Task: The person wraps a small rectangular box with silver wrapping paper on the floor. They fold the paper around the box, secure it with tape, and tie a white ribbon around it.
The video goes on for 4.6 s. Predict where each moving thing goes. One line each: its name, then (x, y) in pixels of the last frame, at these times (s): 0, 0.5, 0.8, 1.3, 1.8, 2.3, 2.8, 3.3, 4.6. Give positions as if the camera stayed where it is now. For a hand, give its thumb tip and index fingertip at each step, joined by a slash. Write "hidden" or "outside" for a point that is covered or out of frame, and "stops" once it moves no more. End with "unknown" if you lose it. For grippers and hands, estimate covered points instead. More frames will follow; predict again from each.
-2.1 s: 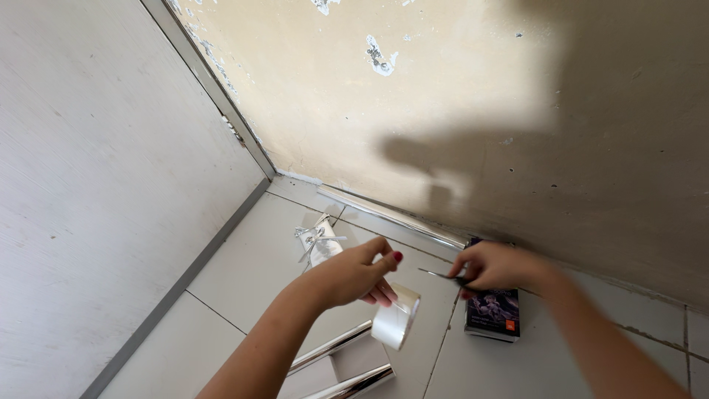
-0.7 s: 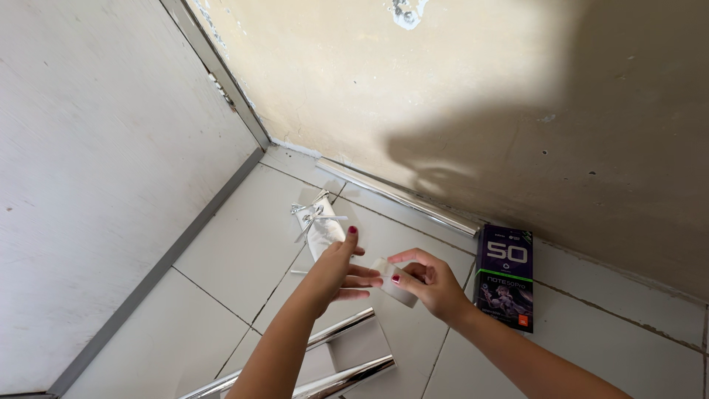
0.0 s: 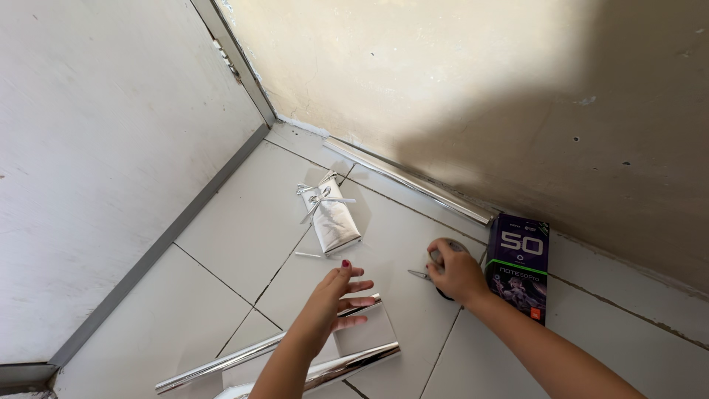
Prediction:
sheet of silver wrapping paper: (316, 355) (316, 355) (316, 355) (316, 355) (316, 355) (251, 386) (265, 370) (273, 369) (262, 367)
piece of clear tape: (357, 295) (365, 287) (391, 282) (412, 273) (406, 225) hidden hidden hidden hidden
left hand: (345, 264)/(361, 273) (360, 266)/(372, 267) (382, 268)/(391, 262) (401, 268)/(410, 262) (278, 286)/(282, 272) outside/(300, 361) (305, 379)/(298, 353) (309, 360)/(302, 344) (298, 333)/(296, 333)
right hand: (429, 267)/(432, 254) (423, 257)/(420, 247) (412, 269)/(411, 253) (421, 268)/(427, 272) (428, 224)/(423, 226) (337, 367)/(322, 314) (334, 357)/(309, 326) (341, 348)/(317, 316) (324, 338)/(296, 305)

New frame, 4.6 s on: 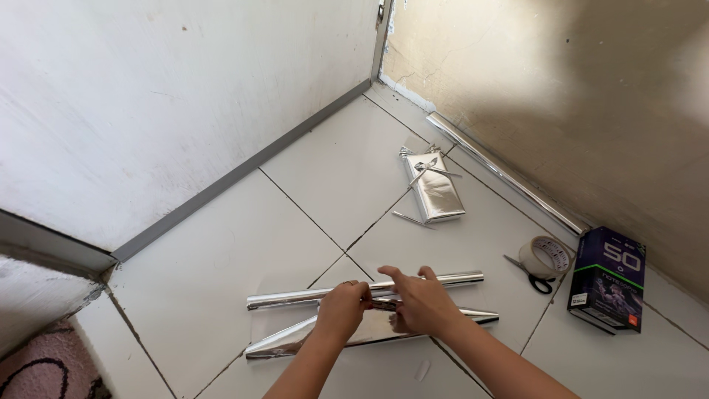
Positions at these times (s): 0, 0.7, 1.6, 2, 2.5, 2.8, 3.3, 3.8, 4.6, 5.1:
left hand: (366, 301)/(364, 301) (367, 306)/(366, 304) (366, 300)/(372, 299) (370, 305)/(372, 301) (371, 307)/(372, 299) (371, 306)/(370, 299) (371, 307)/(374, 296) (370, 306)/(369, 293) (371, 305)/(365, 297) (336, 312)/(332, 300)
right hand: (401, 310)/(384, 270) (397, 305)/(390, 262) (410, 298)/(400, 282) (388, 292)/(394, 291) (384, 292)/(385, 289) (384, 309)/(387, 290) (380, 309)/(383, 278) (384, 303)/(385, 298) (402, 310)/(404, 301) (420, 299)/(428, 291)

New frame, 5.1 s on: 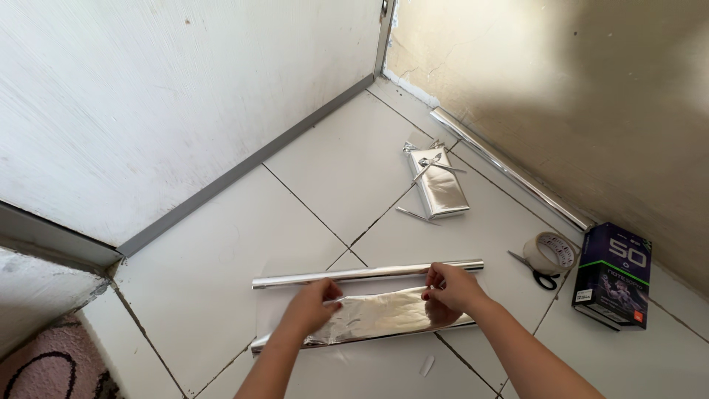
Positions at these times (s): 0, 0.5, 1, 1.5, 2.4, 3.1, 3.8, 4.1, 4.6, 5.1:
sheet of silver wrapping paper: (374, 307) (375, 308) (376, 307) (374, 308) (377, 319) (379, 323) (378, 320) (378, 316) stops
left hand: (340, 307)/(336, 296) (338, 308)/(340, 301) (339, 307)/(319, 303) (329, 293)/(319, 302) (341, 305)/(351, 283) (376, 311)/(383, 298) (385, 347)/(389, 334) (384, 344)/(390, 335) (387, 346)/(389, 346) (384, 333)/(396, 317)
right hand: (424, 296)/(432, 287) (424, 297)/(428, 294) (424, 297)/(426, 294) (423, 295)/(429, 293) (415, 343)/(410, 294) (409, 344)/(410, 307) (415, 332)/(418, 318) (416, 330)/(422, 317) (421, 329)/(420, 333) (418, 321)/(418, 327)

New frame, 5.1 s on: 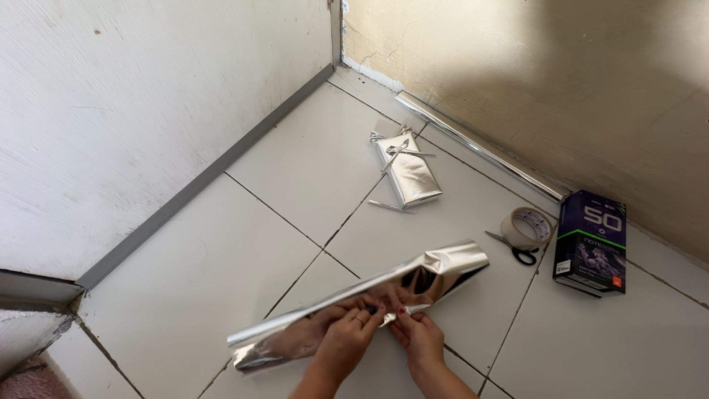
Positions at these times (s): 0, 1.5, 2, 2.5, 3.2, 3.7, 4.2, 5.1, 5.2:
sheet of silver wrapping paper: (361, 307) (317, 303) (312, 302) (328, 302) (319, 355) hidden hidden hidden hidden
left hand: (368, 327)/(378, 310) (361, 312)/(375, 304) (362, 319)/(364, 313) (365, 313)/(365, 287) (366, 318)/(361, 291) (364, 271)/(370, 263) (367, 290)/(370, 290) (339, 289)/(341, 290) (336, 289)/(338, 286)
right hand: (403, 310)/(403, 315) (436, 292)/(469, 280) (393, 303)/(390, 299) (396, 310)/(391, 301) (406, 321)/(404, 314) (393, 276)/(394, 248) (390, 292)/(382, 257) (505, 253)/(519, 228) (511, 252)/(518, 233)

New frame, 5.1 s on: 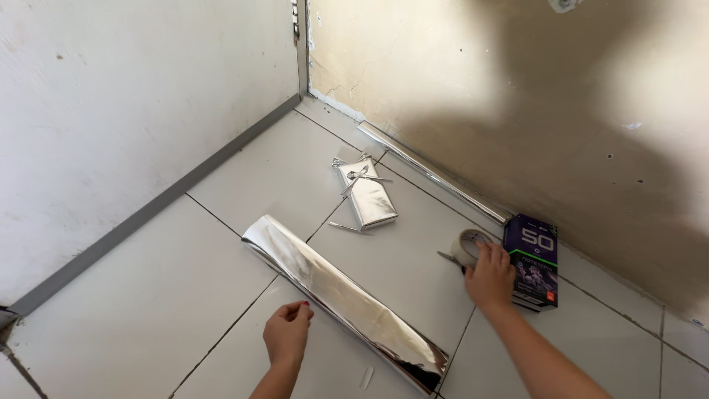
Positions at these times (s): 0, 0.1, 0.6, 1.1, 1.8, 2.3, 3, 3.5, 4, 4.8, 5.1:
roll of clear tape: (472, 247) (474, 245) (424, 225) (479, 197) (485, 209) (462, 221) (465, 236) (463, 239) (457, 231) (480, 241) (497, 242)
left hand: (304, 304)/(307, 305) (300, 304)/(303, 301) (408, 284)/(355, 210) (427, 211)/(384, 152) (405, 181)/(390, 158) (364, 187)/(365, 182) (369, 202)/(354, 174) (364, 199)/(361, 187) (364, 204)/(358, 187) (359, 205)/(359, 209) (364, 205)/(366, 201)
right hand: (464, 267)/(476, 243) (470, 266)/(476, 248) (438, 245)/(425, 238) (426, 211)/(424, 208) (425, 208)/(416, 202) (414, 216)/(411, 212) (428, 222)/(416, 214) (432, 226)/(420, 217) (438, 221)/(428, 217) (456, 226)/(441, 222) (473, 226)/(464, 226)

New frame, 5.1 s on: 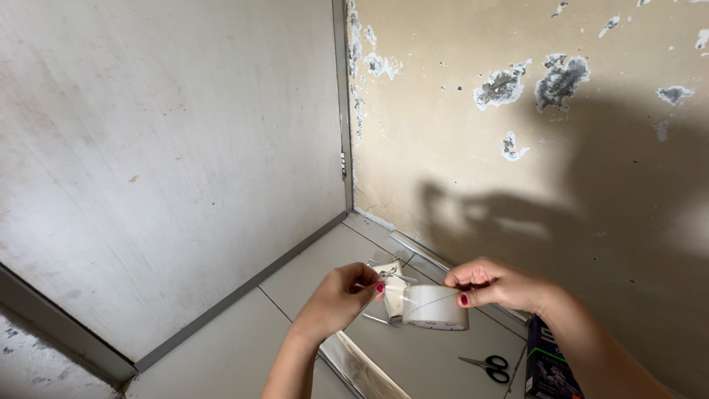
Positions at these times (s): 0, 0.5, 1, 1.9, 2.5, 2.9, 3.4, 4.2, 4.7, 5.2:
roll of clear tape: (435, 307) (448, 304) (431, 291) (474, 292) (488, 294) (489, 295) (493, 298) (479, 298) (484, 297) (486, 305)
black-handled scissors: (487, 366) (487, 366) (487, 365) (514, 347) (509, 331) (506, 336) (506, 337) (503, 348) stops
left hand: (380, 287)/(382, 284) (409, 286)/(417, 275) (406, 307)/(410, 306) (454, 303)/(457, 303) (468, 304)/(474, 305) (468, 306)/(475, 310) (475, 309)/(483, 311) (459, 310)/(466, 315) (464, 308)/(470, 311) (462, 308)/(469, 307)
right hand: (458, 304)/(454, 304) (475, 304)/(448, 290) (504, 367)/(489, 353) (523, 359)/(504, 348) (517, 338)/(499, 336) (510, 349)/(501, 340) (508, 350)/(501, 341) (509, 361)/(506, 354) (497, 336)/(491, 326) (495, 322)/(489, 318)

